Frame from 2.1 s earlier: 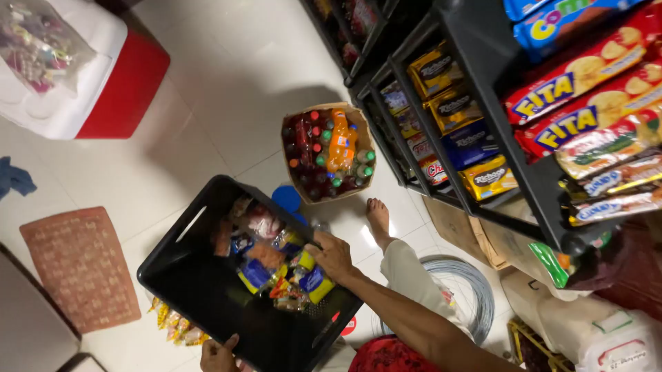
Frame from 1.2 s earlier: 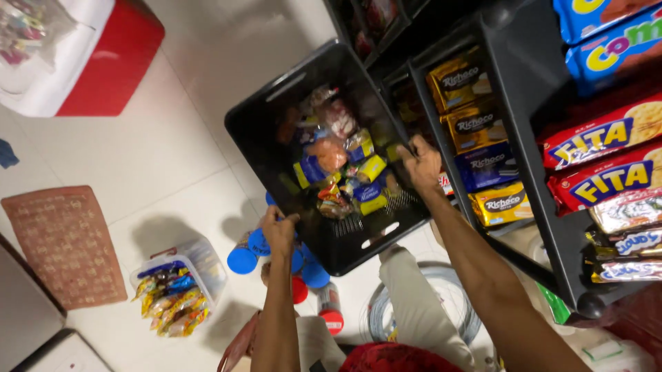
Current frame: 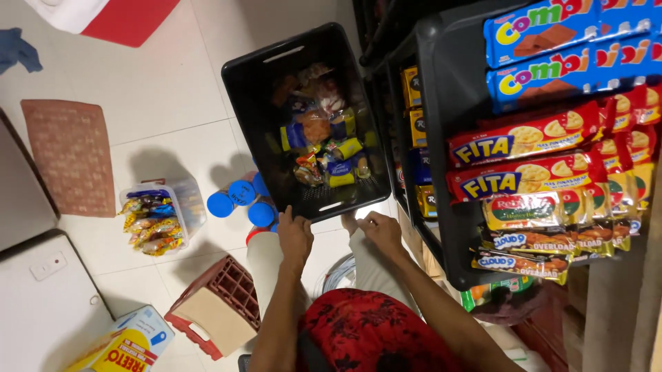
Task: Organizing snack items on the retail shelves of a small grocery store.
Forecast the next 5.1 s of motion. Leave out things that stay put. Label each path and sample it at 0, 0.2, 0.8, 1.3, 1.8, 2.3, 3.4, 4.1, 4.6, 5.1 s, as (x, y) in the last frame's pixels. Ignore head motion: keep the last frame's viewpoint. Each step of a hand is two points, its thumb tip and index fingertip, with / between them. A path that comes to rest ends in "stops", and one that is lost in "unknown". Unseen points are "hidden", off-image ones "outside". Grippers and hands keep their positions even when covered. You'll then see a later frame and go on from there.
black plastic crate: (307, 126) (364, 114) stops
blue and yellow Special Mamon pack: (340, 172) (340, 172) (340, 172) (340, 172) (307, 175) (268, 176) hidden hidden hidden hidden
blue and yellow Special Mamon pack: (343, 151) (343, 151) (343, 151) (343, 151) (310, 152) (317, 146) hidden hidden hidden hidden
left hand: (306, 221)/(304, 219) (309, 223)/(304, 230) (297, 206)/(295, 198) (325, 207)/(314, 179) (328, 199)/(317, 183) (293, 205)/(283, 174) (373, 232)/(376, 174) (525, 60)/outside unknown
right hand: (360, 222)/(365, 224) (359, 224)/(357, 214) (325, 183)/(324, 173) (322, 177)/(311, 151) (323, 172)/(318, 154) (319, 167)/(336, 143) (584, 292)/outside outside unknown

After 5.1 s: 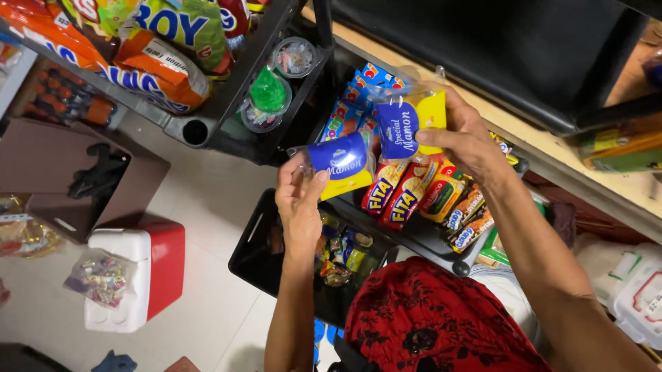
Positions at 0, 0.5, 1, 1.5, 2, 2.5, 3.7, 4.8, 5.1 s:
blue and yellow Special Mamon pack: (339, 165) (352, 167) (356, 167) (363, 162) (367, 163) (348, 163) (336, 177) (311, 219) (299, 237)
blue and yellow Special Mamon pack: (411, 124) (407, 115) (410, 112) (437, 99) (413, 117) (401, 128) (350, 121) (369, 131) (367, 133)
left hand: (324, 176)/(304, 152) (333, 171)/(322, 147) (337, 171)/(326, 146) (346, 166)/(311, 128) (366, 182)/(351, 151) (353, 182)/(333, 157) (330, 190)/(319, 182) (319, 229)/(296, 231) (306, 245)/(284, 251)
right hand: (418, 137)/(416, 87) (422, 128)/(414, 86) (425, 124)/(416, 87) (449, 124)/(460, 36) (431, 123)/(439, 90) (419, 147)/(418, 60) (366, 134)/(362, 87) (384, 139)/(397, 121) (380, 142)/(392, 126)

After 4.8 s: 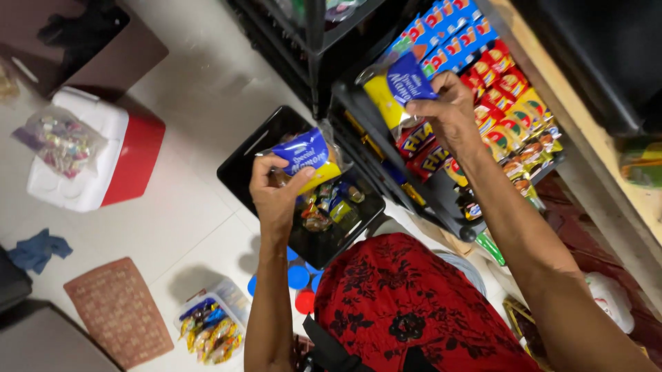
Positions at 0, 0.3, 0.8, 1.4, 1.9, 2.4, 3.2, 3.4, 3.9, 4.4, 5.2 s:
blue and yellow Special Mamon pack: (306, 159) (287, 173) (269, 183) (326, 191) (354, 206) (359, 215) (366, 234) (354, 239) (352, 258) (346, 257) (305, 255)
blue and yellow Special Mamon pack: (400, 91) (396, 92) (385, 120) (360, 149) (356, 153) (343, 172) (333, 202) (320, 205) (323, 222) (316, 223) (334, 219)
left hand: (311, 172)/(286, 166) (291, 184)/(266, 181) (261, 187)/(246, 194) (319, 190)/(305, 192) (356, 214)/(317, 176) (363, 221)/(328, 189) (365, 237)/(336, 220) (348, 244)/(326, 226) (323, 257)/(325, 249) (305, 257)/(308, 249) (302, 271)/(286, 227)
right hand: (412, 106)/(433, 90) (406, 107)/(425, 95) (398, 135)/(418, 122) (375, 165)/(392, 145) (373, 165)/(375, 132) (347, 183)/(343, 160) (337, 200)/(339, 190) (326, 203)/(327, 193) (328, 220)/(330, 209) (324, 217)/(323, 207) (328, 162)/(322, 167)

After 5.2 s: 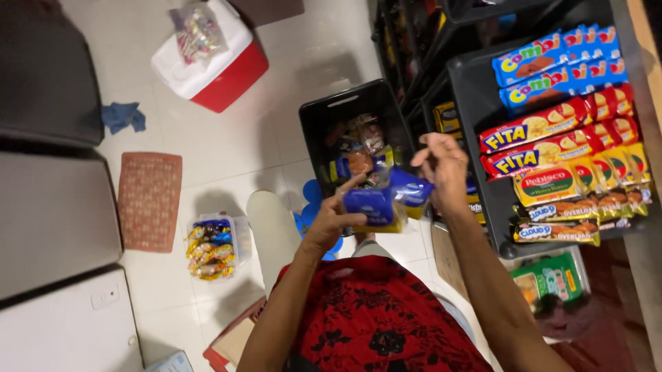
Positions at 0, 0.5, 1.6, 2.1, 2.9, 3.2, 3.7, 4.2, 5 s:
blue and yellow Special Mamon pack: (371, 208) (363, 184) (320, 150) (368, 124) (424, 133) (437, 141) (464, 159) (497, 163) (546, 126)
blue and yellow Special Mamon pack: (410, 192) (377, 160) (390, 132) (427, 127) (436, 146) (445, 155) (459, 175) (495, 182) (540, 183)
left hand: (364, 218)/(364, 177) (354, 188)/(370, 165) (313, 145)/(320, 133) (361, 120)/(372, 107) (428, 136)/(428, 128) (441, 142)/(439, 138) (463, 165)/(465, 159) (490, 173)/(495, 163) (528, 129)/(543, 124)
right hand: (434, 136)/(425, 139) (414, 143)/(421, 125) (388, 146)/(411, 126) (432, 134)/(440, 121) (438, 154)/(454, 140) (452, 160)/(455, 154) (450, 180)/(466, 176) (485, 190)/(509, 180) (531, 189)/(554, 193)

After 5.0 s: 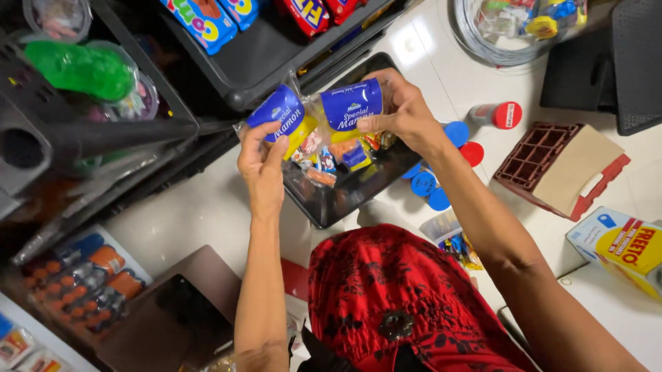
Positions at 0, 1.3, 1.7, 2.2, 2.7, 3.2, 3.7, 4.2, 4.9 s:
blue and yellow Special Mamon pack: (281, 121) (251, 70) (252, 58) (249, 53) (251, 49) (264, 51) (255, 51) (251, 48) (239, 42)
blue and yellow Special Mamon pack: (352, 110) (305, 72) (307, 74) (308, 84) (304, 89) (289, 76) (275, 84) (273, 78) (272, 68)
left hand: (288, 140)/(280, 126) (266, 91)/(249, 76) (264, 83)/(234, 59) (260, 75)/(229, 53) (263, 74)/(233, 47) (245, 75)/(240, 50) (243, 67)/(230, 50) (243, 65)/(224, 46) (272, 78)/(241, 55)
right hand: (359, 125)/(363, 84) (317, 89)/(329, 54) (320, 91)/(332, 54) (321, 102)/(331, 65) (320, 107)/(328, 71) (307, 95)/(307, 55) (292, 91)/(281, 55) (298, 78)/(296, 45) (296, 67)/(299, 44)

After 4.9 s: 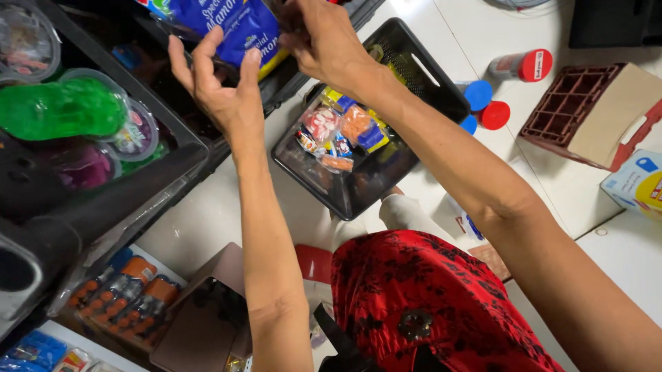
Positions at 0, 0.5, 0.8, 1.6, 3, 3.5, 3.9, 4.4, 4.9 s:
blue and yellow Special Mamon pack: (210, 12) (224, 14) (224, 14) hidden hidden hidden hidden hidden hidden
blue and yellow Special Mamon pack: (253, 43) (311, 74) (311, 74) (311, 74) hidden hidden hidden hidden hidden
blue and yellow Special Mamon pack: (372, 136) (372, 136) (372, 136) (372, 136) (379, 159) (381, 179) (378, 179) (393, 194) (374, 194)
left hand: (257, 54)/(216, 29) (300, 112)/(254, 98) (350, 161)/(324, 145) (385, 198)/(376, 179) (363, 186)/(361, 181) (360, 178)/(366, 171) (373, 186)/(362, 169) (367, 195)/(357, 165) (381, 202)/(376, 184)
right hand: (285, 38)/(285, 7) (395, 63)/(399, 72) (440, 92)/(438, 95) (410, 172)/(406, 157) (398, 164)/(394, 153) (414, 202)/(410, 188) (406, 193)/(418, 162) (401, 200)/(396, 168) (393, 165)/(390, 152)

